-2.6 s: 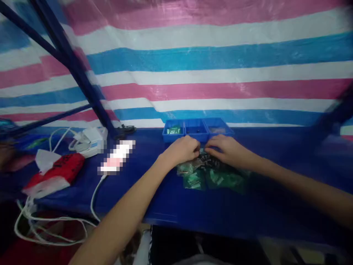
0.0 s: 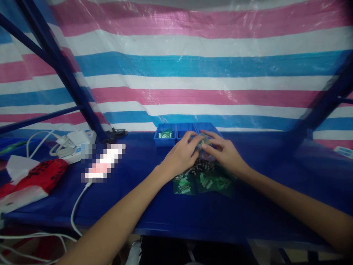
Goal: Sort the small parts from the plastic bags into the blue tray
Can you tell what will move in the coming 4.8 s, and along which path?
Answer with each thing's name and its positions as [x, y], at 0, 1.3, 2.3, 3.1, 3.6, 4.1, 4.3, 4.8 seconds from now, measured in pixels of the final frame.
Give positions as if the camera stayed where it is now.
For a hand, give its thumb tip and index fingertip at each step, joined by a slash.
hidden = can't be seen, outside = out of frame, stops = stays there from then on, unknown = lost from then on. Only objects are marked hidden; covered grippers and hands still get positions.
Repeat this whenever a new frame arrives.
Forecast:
small bag of green parts: [202, 143] [171, 123] [166, 134] hidden hidden hidden hidden hidden
left hand: [198, 149]/[206, 138] [163, 130]/[164, 117] [198, 157]/[195, 154] [193, 153]/[197, 147] [200, 148]/[202, 141] [196, 151]/[199, 145] [198, 148]/[199, 146] [196, 145]/[196, 148]
right hand: [202, 146]/[201, 149] [176, 116]/[173, 119] [203, 156]/[201, 158] [202, 156]/[194, 153] [205, 144]/[201, 143] [204, 142]/[204, 139] [205, 142]/[204, 140] [205, 145]/[203, 148]

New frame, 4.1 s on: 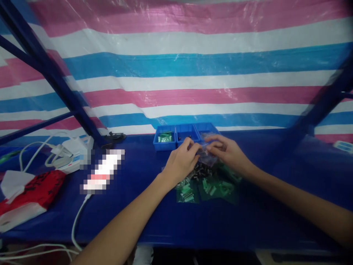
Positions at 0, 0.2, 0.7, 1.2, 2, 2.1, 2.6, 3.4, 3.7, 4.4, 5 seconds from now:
small clear bag of parts: [205, 152] [205, 154] [204, 156] [209, 155] [204, 141] [207, 135] [209, 138] [209, 138] [209, 138] hidden hidden
left hand: [198, 155]/[201, 149] [200, 152]/[201, 150] [198, 150]/[198, 153] [206, 159]/[205, 150] [197, 151]/[198, 146] [198, 152]/[199, 146] [198, 163]/[198, 160] [194, 162]/[198, 161] [200, 155]/[203, 156] [201, 154]/[205, 154] [203, 152]/[203, 152]
right hand: [206, 147]/[205, 142] [207, 147]/[206, 143] [208, 150]/[205, 153] [209, 147]/[215, 157] [209, 144]/[207, 143] [213, 138]/[211, 136] [210, 150]/[206, 151] [203, 163]/[199, 163] [202, 159]/[202, 157] [204, 155]/[202, 157] [206, 155]/[201, 149]

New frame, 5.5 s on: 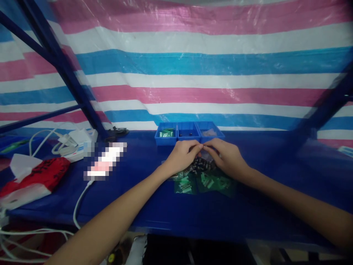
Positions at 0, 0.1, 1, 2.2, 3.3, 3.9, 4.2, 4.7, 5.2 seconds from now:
left hand: [203, 146]/[202, 156] [203, 150]/[203, 153] [201, 145]/[201, 149] [192, 158]/[193, 159] [203, 150]/[198, 146] [200, 149]/[201, 149] [204, 151]/[202, 153] [200, 145]/[196, 155] [201, 149]/[198, 153]
right hand: [206, 148]/[203, 148] [206, 147]/[203, 148] [203, 149]/[204, 151] [200, 156]/[196, 158] [201, 150]/[200, 151] [201, 147]/[202, 151] [203, 146]/[202, 147] [201, 150]/[201, 151] [203, 145]/[202, 148]

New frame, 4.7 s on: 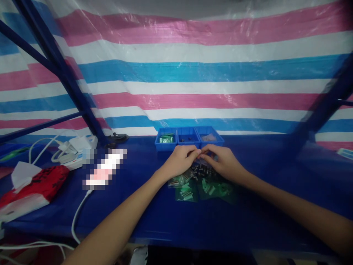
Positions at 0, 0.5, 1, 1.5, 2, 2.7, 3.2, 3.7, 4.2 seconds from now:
small clear bag of parts: hidden hidden hidden [181, 174] [186, 167] [201, 154] [201, 151] [202, 154] [201, 158]
small black component: [200, 152] [201, 151] [198, 143] hidden hidden hidden hidden hidden hidden
left hand: [201, 151]/[197, 161] [201, 154]/[199, 159] [195, 154]/[193, 154] [188, 173]/[182, 162] [189, 162]/[188, 164] [199, 156]/[198, 152] [200, 156]/[199, 142] [197, 151]/[199, 150] [197, 151]/[197, 154]
right hand: [202, 155]/[201, 157] [204, 151]/[203, 154] [200, 142]/[198, 144] [196, 158]/[195, 159] [196, 164]/[195, 167] [202, 150]/[202, 151] [201, 152]/[202, 147] [203, 148]/[201, 148] [203, 152]/[201, 151]

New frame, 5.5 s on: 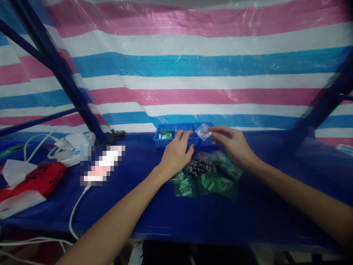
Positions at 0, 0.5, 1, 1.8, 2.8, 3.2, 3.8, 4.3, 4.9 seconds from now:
small clear bag of parts: hidden hidden hidden [196, 146] [198, 147] [199, 146] [201, 139] [208, 135] [208, 134]
left hand: [192, 144]/[194, 133] [198, 155]/[200, 152] [195, 157]/[199, 153] [194, 146]/[198, 139] [196, 144]/[197, 141] [198, 152]/[204, 139] [196, 146]/[198, 132] [193, 151]/[199, 148] [194, 163]/[194, 163]
right hand: [212, 132]/[208, 130] [209, 140]/[205, 138] [203, 155]/[200, 153] [204, 148]/[197, 140] [201, 146]/[197, 144] [200, 147]/[198, 152] [208, 136]/[203, 139] [215, 133]/[210, 130] [199, 158]/[199, 162]

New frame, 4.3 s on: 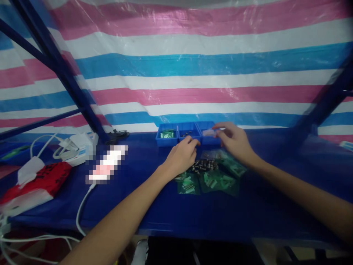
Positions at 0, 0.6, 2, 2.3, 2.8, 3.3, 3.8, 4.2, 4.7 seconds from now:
small black component: hidden hidden [199, 149] [200, 145] [201, 145] [201, 146] [202, 144] [199, 141] hidden
left hand: [195, 149]/[200, 146] [195, 162]/[196, 161] [200, 148]/[200, 146] [197, 148]/[203, 143] [201, 147]/[202, 147] [198, 148]/[202, 144] [202, 146]/[201, 150] [197, 141]/[198, 145] [190, 146]/[192, 147]
right hand: [216, 131]/[212, 129] [201, 156]/[200, 160] [199, 154]/[199, 153] [202, 148]/[201, 150] [205, 147]/[202, 145] [203, 146]/[203, 151] [205, 145]/[200, 144] [201, 141]/[199, 143] [202, 146]/[202, 147]

